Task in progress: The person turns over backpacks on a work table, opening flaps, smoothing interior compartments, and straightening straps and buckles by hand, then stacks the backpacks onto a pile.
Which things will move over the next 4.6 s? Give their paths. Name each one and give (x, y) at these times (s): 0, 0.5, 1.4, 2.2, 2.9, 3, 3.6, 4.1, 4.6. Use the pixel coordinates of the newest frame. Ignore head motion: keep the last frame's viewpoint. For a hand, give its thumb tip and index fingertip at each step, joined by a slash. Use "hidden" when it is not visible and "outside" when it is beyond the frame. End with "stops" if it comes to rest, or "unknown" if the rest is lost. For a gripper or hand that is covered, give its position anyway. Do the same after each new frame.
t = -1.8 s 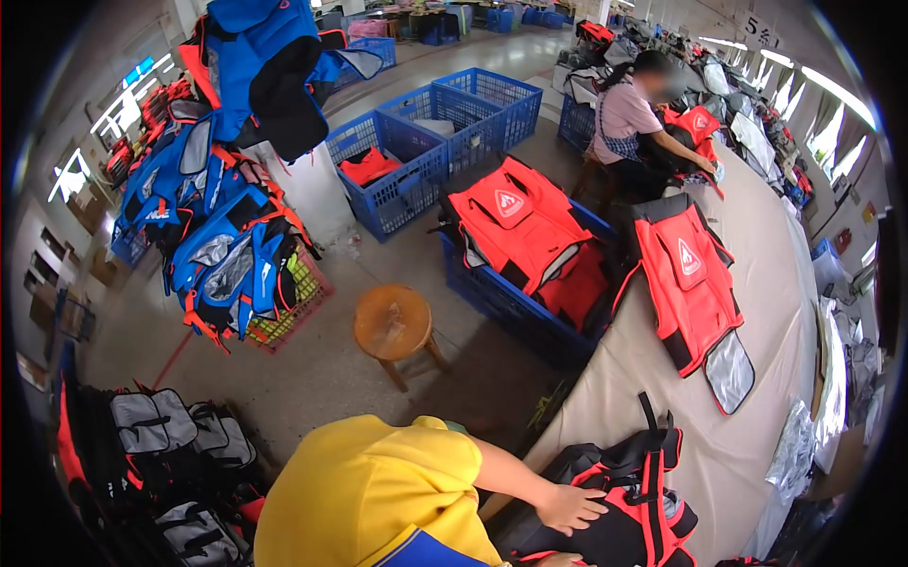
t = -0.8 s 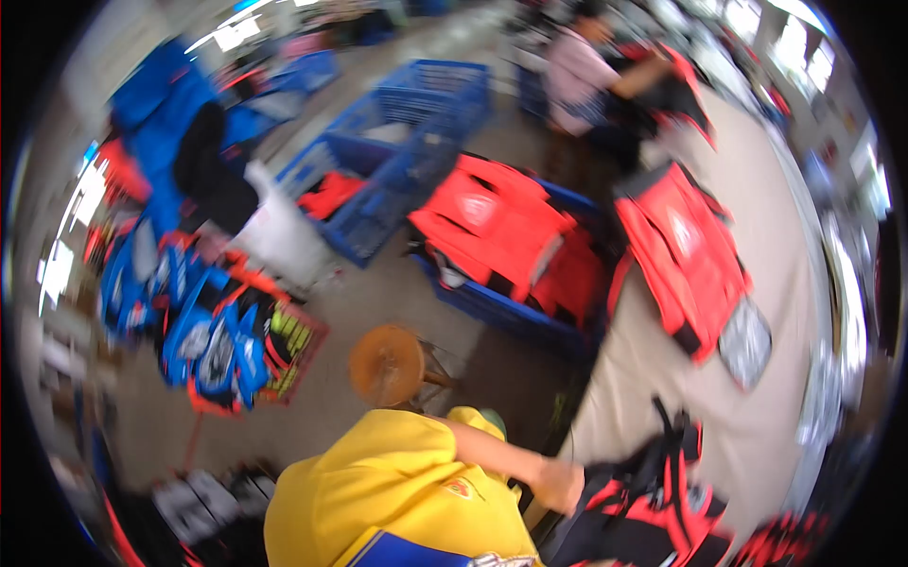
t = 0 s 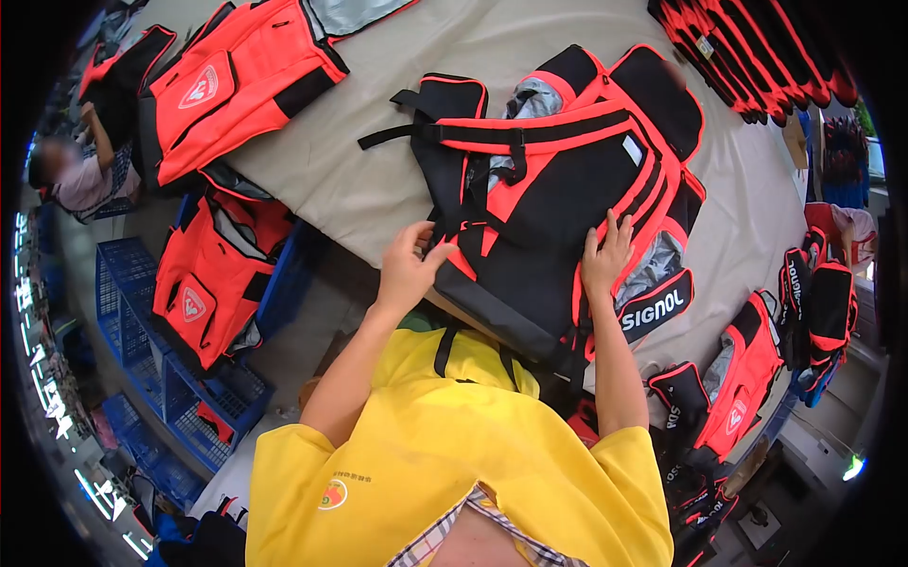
red and black backpack: (560, 213) (570, 208) (567, 183) (553, 168) (553, 154) (556, 158) (556, 161) (525, 130) (541, 137)
left hand: (444, 242)/(430, 228) (447, 243)/(438, 243) (523, 367)/(550, 332) (443, 212)/(463, 195) (453, 181)/(438, 178) (445, 179)/(431, 176) (393, 169)/(382, 137) stops
right hand: (593, 230)/(612, 210) (546, 231)/(561, 218) (642, 275)/(642, 270) (472, 229)/(476, 213) (425, 199)/(412, 167) (377, 182)/(340, 128) (383, 35)/outside (532, 113)/(578, 93) (528, 117)/(577, 99)

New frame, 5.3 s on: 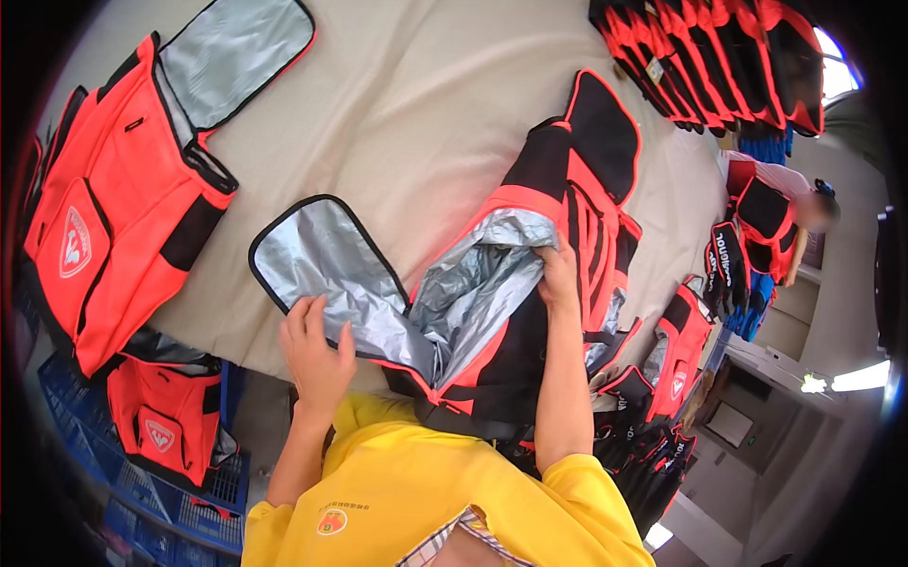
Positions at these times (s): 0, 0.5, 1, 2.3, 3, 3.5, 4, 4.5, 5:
red and black backpack: (525, 283) (526, 282) (516, 291) (580, 376) (556, 328) (548, 339) (558, 343) (538, 325) (542, 293)
left hand: (346, 330)/(322, 298) (452, 296)/(472, 258) (427, 283)/(439, 245) (641, 375)/(629, 373) (452, 377)/(445, 368) (430, 366)/(417, 345) (426, 358)/(422, 341) (425, 360)/(418, 343) (452, 383)/(454, 336)
right hand: (535, 247)/(535, 222) (534, 251)/(532, 226) (546, 248)/(538, 231) (510, 429)/(518, 412) (521, 417)/(517, 401) (589, 371)/(582, 368) (622, 412)/(623, 390) (539, 421)/(556, 389) (495, 342)/(528, 314)

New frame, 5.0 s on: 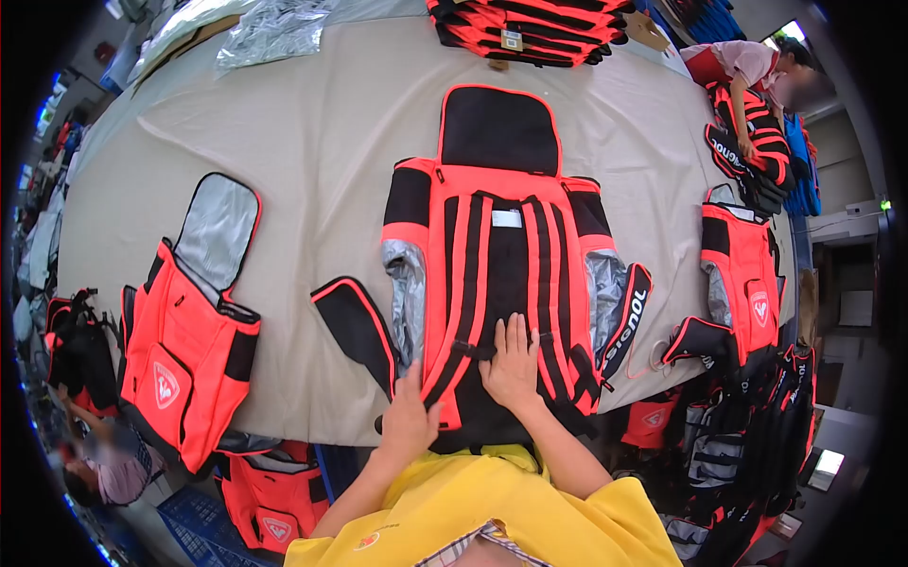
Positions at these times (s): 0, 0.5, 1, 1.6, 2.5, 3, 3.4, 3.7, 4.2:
small metal thread snips: hidden hidden hidden hidden hidden (668, 412) (590, 350) (504, 309) (581, 333)
left hand: (443, 405)/(420, 364) (422, 224)/(432, 228) (403, 216)/(441, 226) (414, 263)/(430, 260) (429, 287)/(446, 253) (444, 278)/(435, 272) (469, 301)/(483, 297) (477, 312)/(493, 311) (469, 323)/(474, 307)

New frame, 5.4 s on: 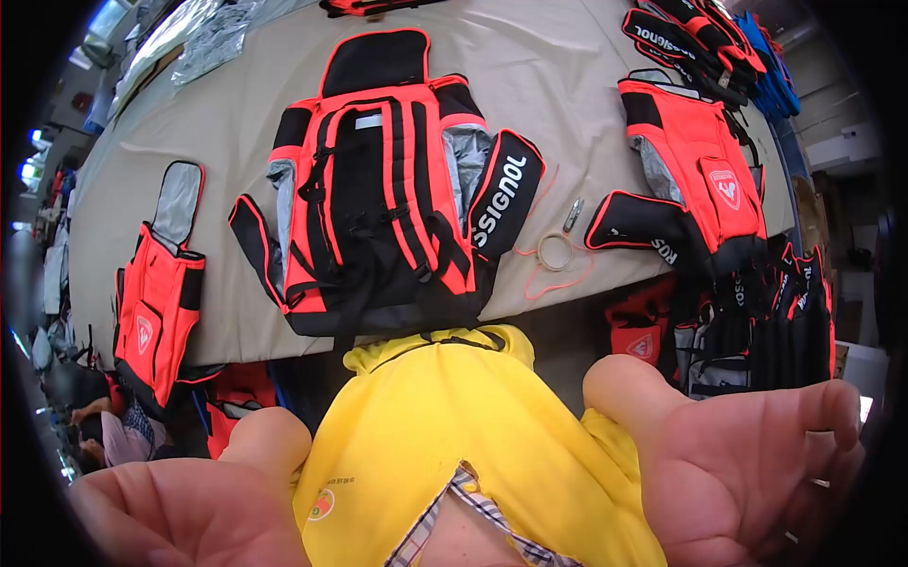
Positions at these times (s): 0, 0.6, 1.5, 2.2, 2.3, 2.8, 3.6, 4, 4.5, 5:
red and black backpack: (376, 206) (376, 206) (376, 206) (376, 206) (376, 206) (376, 206) (365, 198) (371, 186) stops
thin-framed eyeglasses: hidden (524, 235) (530, 226) (384, 345) (361, 464) hidden hidden hidden hidden hidden

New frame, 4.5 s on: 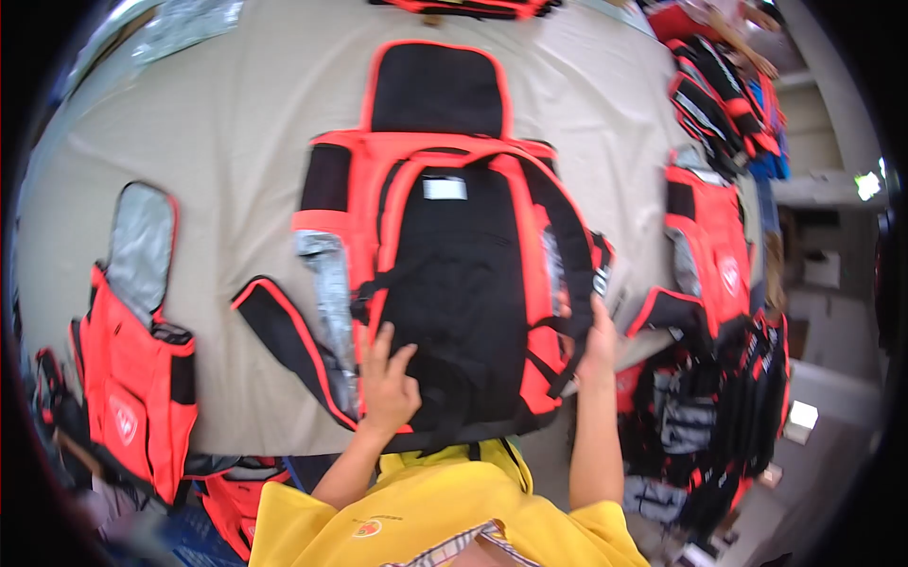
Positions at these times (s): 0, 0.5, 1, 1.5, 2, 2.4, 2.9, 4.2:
red and black backpack: (447, 283) (447, 280) (473, 315) (484, 318) (464, 324) (461, 328) (508, 366) (527, 377)
left hand: (399, 375)/(408, 347) (390, 377)/(398, 350) (429, 394)/(434, 321) (410, 232)/(406, 195) (462, 358)/(460, 333) (429, 415)/(430, 372) (513, 423)/(508, 404) (471, 474)/(497, 440)
right hand: (595, 295)/(574, 289) (597, 306)/(574, 297) (556, 374)/(574, 332) (468, 460)/(469, 436) (517, 434)/(541, 418) (520, 428)/(536, 423) (587, 425)/(574, 429) outside

